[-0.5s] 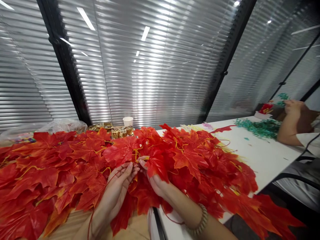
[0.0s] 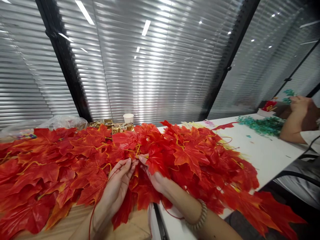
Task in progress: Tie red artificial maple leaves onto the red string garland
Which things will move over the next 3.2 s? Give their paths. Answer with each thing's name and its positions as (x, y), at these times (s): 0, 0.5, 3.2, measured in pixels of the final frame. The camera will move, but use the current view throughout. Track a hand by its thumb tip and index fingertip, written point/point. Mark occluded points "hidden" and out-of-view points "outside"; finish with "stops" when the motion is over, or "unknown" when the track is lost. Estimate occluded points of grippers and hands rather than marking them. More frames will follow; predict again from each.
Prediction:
left hand: (130, 164)/(129, 160) (130, 163)/(128, 161) (135, 163)/(132, 166)

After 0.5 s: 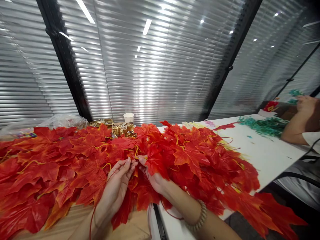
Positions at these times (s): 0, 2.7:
left hand: (130, 163)/(128, 161) (135, 163)/(132, 166)
right hand: (145, 162)/(139, 159) (137, 161)/(137, 168)

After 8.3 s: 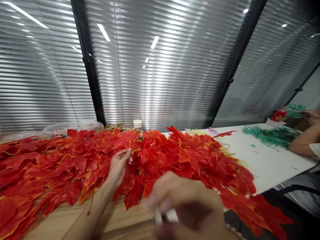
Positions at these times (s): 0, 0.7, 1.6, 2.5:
red artificial maple leaf sprig: (132, 145) (123, 140) (145, 146) (140, 152)
thin red string: (120, 155) (119, 151) (142, 156) (139, 159)
left hand: (133, 152)/(131, 151) (124, 147)/(123, 149) (127, 154)/(129, 151) (130, 150)/(112, 141)
right hand: (150, 224)/(143, 213) (171, 198)/(163, 194) (183, 165)/(175, 165) (162, 160)/(154, 162)

